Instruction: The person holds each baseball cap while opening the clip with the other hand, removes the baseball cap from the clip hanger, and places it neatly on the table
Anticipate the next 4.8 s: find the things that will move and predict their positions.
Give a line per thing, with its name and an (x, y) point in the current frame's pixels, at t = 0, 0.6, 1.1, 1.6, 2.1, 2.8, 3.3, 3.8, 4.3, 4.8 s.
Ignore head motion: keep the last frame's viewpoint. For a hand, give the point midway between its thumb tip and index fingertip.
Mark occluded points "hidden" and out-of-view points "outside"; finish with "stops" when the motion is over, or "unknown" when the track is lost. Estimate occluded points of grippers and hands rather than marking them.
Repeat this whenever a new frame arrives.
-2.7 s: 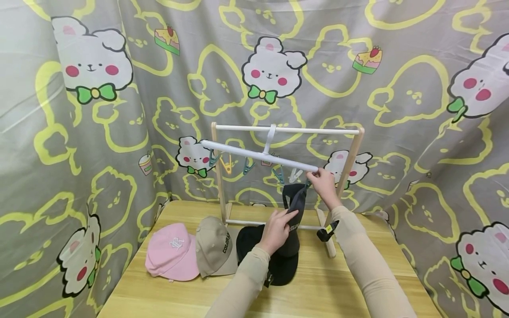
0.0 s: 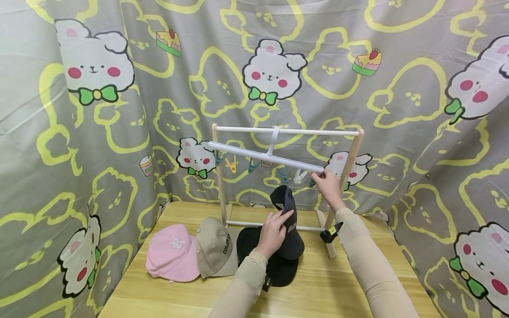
dark gray baseball cap: (291, 224) (293, 226) (294, 226) (295, 227) (296, 229) (299, 232) (300, 233) (302, 234) (305, 236) (309, 239)
left hand: (289, 218) (291, 219) (292, 220) (292, 220) (293, 221) (295, 225) (296, 226) (298, 227) (303, 228) (306, 231)
right hand: (317, 176) (318, 175) (317, 175) (318, 175) (319, 175) (324, 177) (324, 178) (328, 182) (332, 189) (337, 198)

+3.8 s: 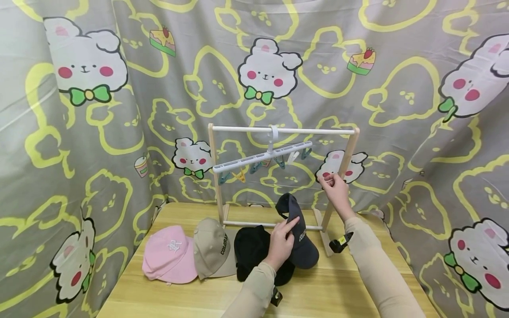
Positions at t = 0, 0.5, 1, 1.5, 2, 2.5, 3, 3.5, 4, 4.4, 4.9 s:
dark gray baseball cap: (300, 233) (303, 235) (306, 237) (308, 238) (312, 241) (313, 242) (320, 249) (320, 254) (319, 257) stops
left hand: (296, 226) (300, 227) (303, 229) (306, 230) (310, 233) (311, 232) (314, 240) (310, 245) (308, 249) (307, 252) (305, 253)
right hand: (324, 180) (329, 188) (333, 197) (337, 201) (342, 208) (345, 212) (349, 216) (352, 223) (353, 227) (352, 231) (350, 233)

